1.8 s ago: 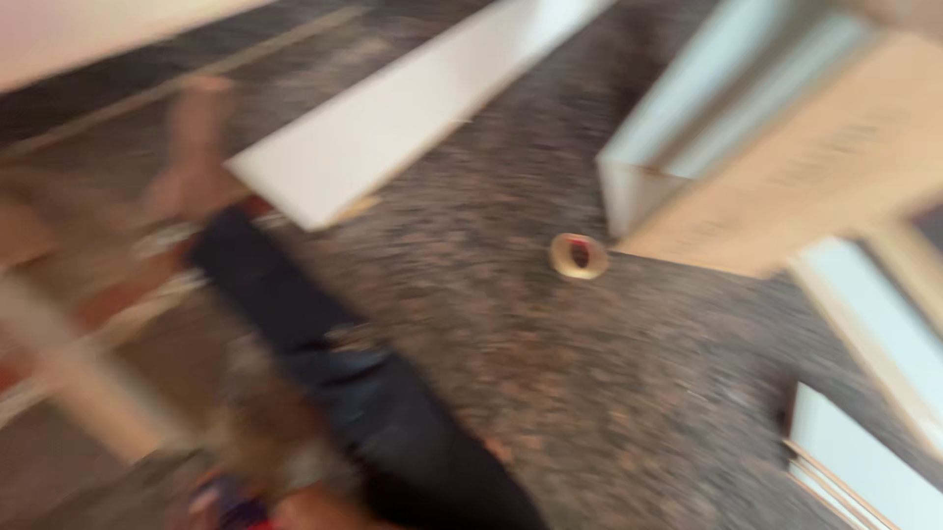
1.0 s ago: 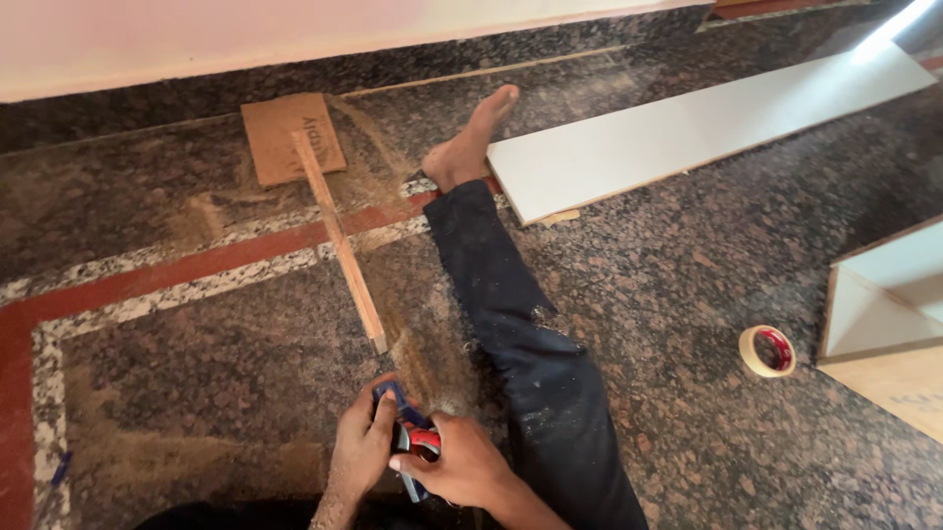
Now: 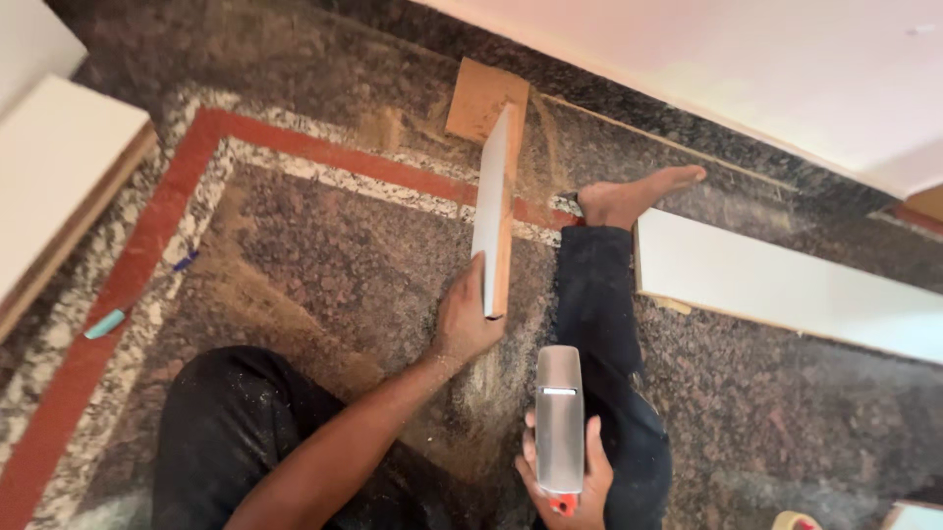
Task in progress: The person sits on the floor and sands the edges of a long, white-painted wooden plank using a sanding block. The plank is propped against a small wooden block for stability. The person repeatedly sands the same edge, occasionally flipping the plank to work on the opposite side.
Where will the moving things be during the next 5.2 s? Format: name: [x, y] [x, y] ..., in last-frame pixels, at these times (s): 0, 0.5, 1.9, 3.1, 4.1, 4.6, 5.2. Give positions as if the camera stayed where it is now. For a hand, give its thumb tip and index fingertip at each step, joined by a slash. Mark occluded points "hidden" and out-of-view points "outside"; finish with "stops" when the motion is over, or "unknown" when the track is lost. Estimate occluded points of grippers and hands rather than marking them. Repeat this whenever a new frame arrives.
blue and red hand plane: [558, 421] [530, 357] [487, 307] [484, 273] [475, 255] [478, 317] [477, 335]
left hand: [500, 304]/[474, 250] [488, 305]/[470, 257] [474, 287]/[460, 255] [482, 284]/[466, 255] [483, 282]/[463, 255] [475, 280]/[460, 254] [482, 277]/[463, 252]
right hand: [595, 414]/[539, 402] [548, 333]/[531, 375] [471, 310]/[503, 341] [471, 269]/[500, 300] [459, 250]/[492, 275] [462, 311]/[495, 336] [461, 326]/[493, 344]

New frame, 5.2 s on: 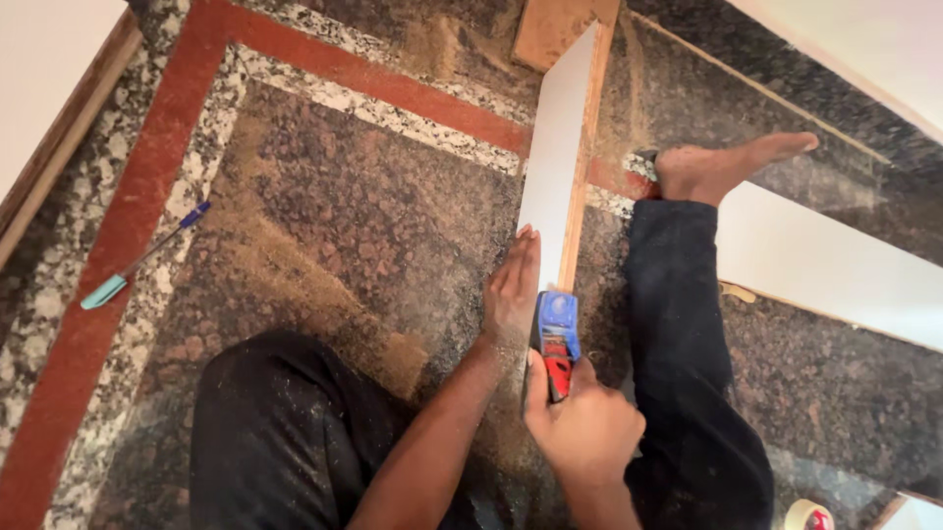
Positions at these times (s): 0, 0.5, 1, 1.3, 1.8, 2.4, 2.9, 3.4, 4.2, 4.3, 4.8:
blue and red hand plane: [556, 347] [568, 267] [592, 149] [562, 341] [564, 282] [582, 235] [580, 135] [570, 250] [581, 155] [589, 71] [575, 285]
left hand: [549, 259]/[528, 227] [558, 278]/[531, 234] [546, 280]/[529, 235] [544, 271]/[532, 233] [560, 272]/[536, 233] [556, 274]/[537, 234] [556, 277]/[536, 232] [550, 264]/[533, 232] [553, 275]/[536, 232] stops
right hand: [540, 339]/[570, 356] [554, 263]/[587, 293] [575, 149]/[601, 183] [545, 339]/[581, 359] [548, 278]/[577, 312] [564, 234]/[592, 273] [561, 142]/[591, 173] [559, 244]/[589, 269] [569, 157]/[592, 185] [570, 83]/[593, 106] [559, 284]/[591, 316]

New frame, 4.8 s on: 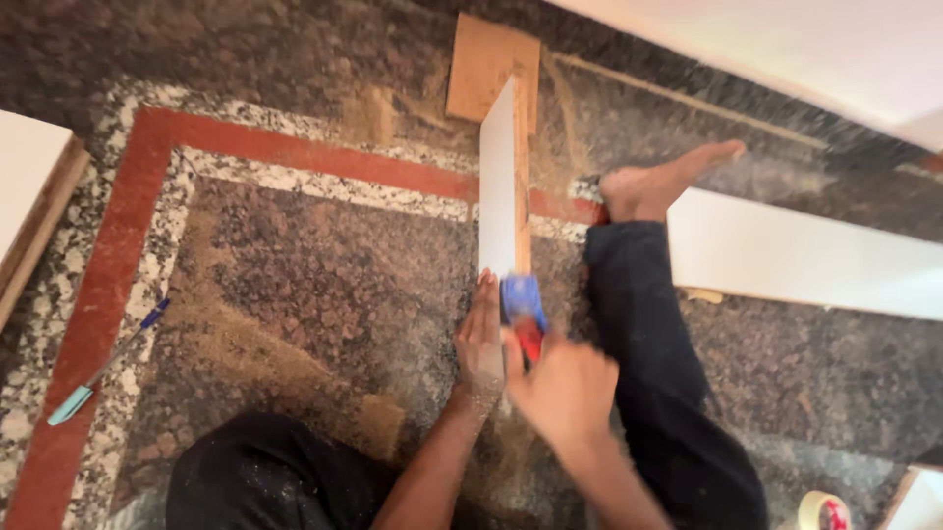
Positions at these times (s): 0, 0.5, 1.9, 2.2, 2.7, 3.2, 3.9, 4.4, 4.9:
blue and red hand plane: [525, 324] [519, 140] [513, 87] [532, 234] [516, 86] [537, 315] [535, 307] [522, 90] [532, 299]
right hand: [508, 326]/[547, 351] [509, 140]/[530, 152] [501, 94]/[531, 108] [519, 237]/[548, 263] [499, 91]/[526, 105] [520, 320]/[556, 337] [522, 300]/[555, 325] [512, 95]/[538, 107] [519, 308]/[554, 330]

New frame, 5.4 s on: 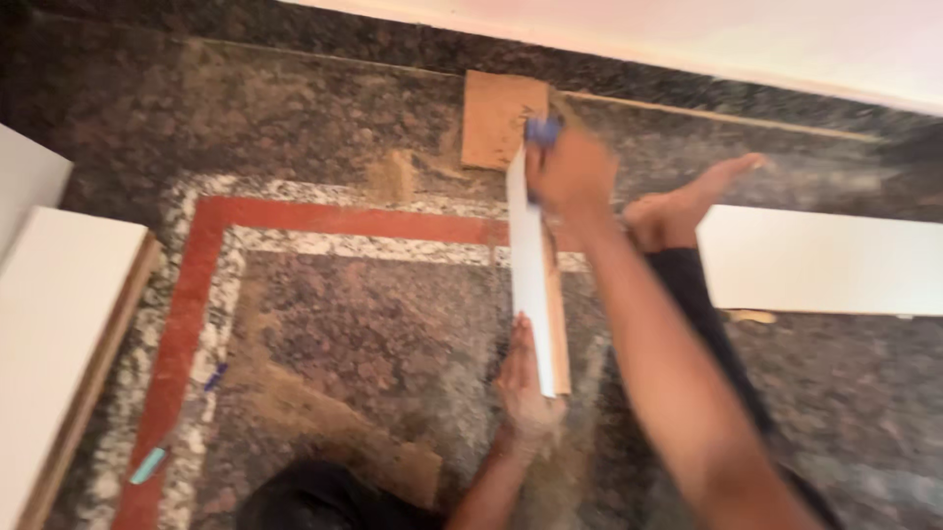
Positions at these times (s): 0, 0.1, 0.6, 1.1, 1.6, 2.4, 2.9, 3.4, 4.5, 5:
blue and red hand plane: [539, 147] [547, 222] [533, 129] [557, 332] [544, 159] [548, 177] [551, 177] [564, 306] [556, 215] [559, 285]
right hand: [530, 146]/[555, 155] [538, 222]/[564, 230] [522, 134]/[549, 137] [542, 340]/[581, 361] [534, 161]/[559, 169] [535, 180]/[562, 193] [539, 177]/[562, 185] [549, 308]/[585, 325] [543, 213]/[570, 228] [545, 294]/[581, 312]

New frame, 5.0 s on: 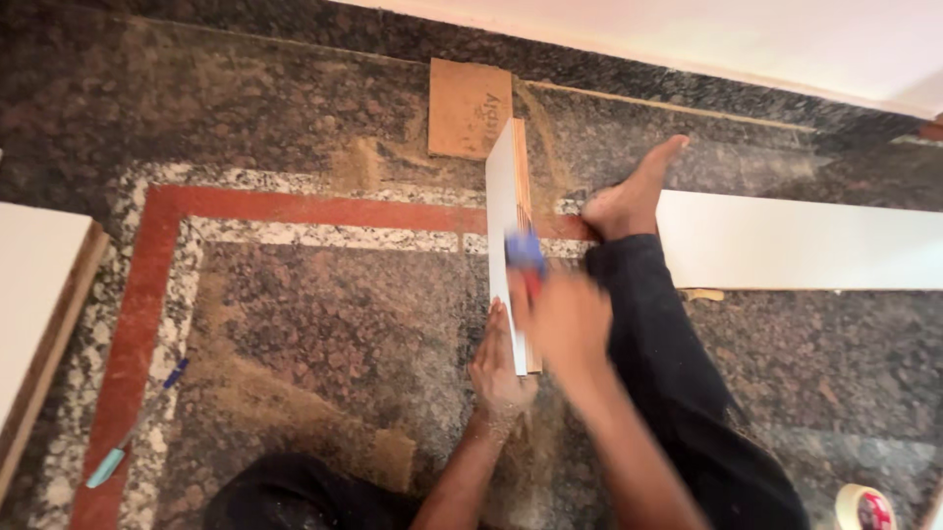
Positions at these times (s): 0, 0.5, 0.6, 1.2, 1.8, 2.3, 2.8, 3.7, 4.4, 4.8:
blue and red hand plane: [526, 269] [509, 133] [510, 122] [520, 168] [540, 284] [525, 145] [521, 170] [516, 106] [518, 274] [536, 348]
right hand: [513, 277]/[547, 295] [500, 140]/[523, 151] [502, 124]/[524, 130] [511, 170]/[531, 182] [524, 292]/[558, 315] [512, 147]/[533, 158] [514, 167]/[535, 178] [502, 113]/[530, 120] [500, 291]/[536, 313] [515, 359]/[552, 379]

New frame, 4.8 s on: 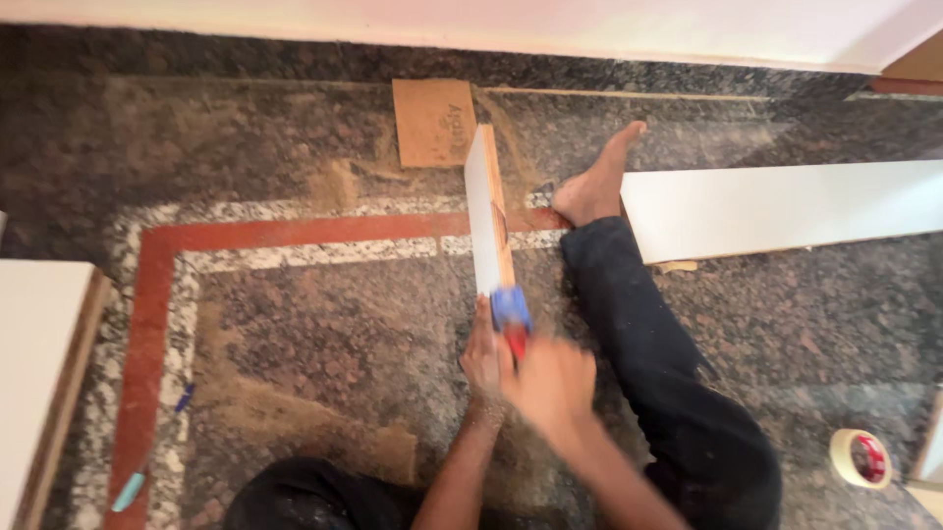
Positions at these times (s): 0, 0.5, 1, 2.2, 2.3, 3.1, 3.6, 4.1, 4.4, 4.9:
short white laminated plank: [489, 243] [485, 233] [483, 230] [491, 244] [491, 245] [498, 240] [509, 250] [537, 247] [533, 244] [477, 282]
blue and red hand plane: [513, 327] [479, 203] [495, 282] [486, 126] [493, 179] [552, 183] hidden hidden hidden hidden
left hand: [512, 330]/[489, 300] [511, 325]/[481, 296] [509, 326]/[484, 300] [508, 330]/[479, 292] [508, 334]/[482, 296] [511, 336]/[483, 297] [516, 372]/[490, 319] [539, 328]/[511, 275] [530, 335]/[502, 275] [439, 348]/[439, 321]
right hand: [494, 339]/[532, 354] [460, 220]/[485, 232] [486, 291]/[522, 306] [476, 128]/[501, 137] [482, 177]/[514, 195] [551, 154]/[587, 172] [702, 152]/[642, 185] [737, 157]/[691, 171] [748, 158]/[723, 157] [719, 154]/[662, 163]

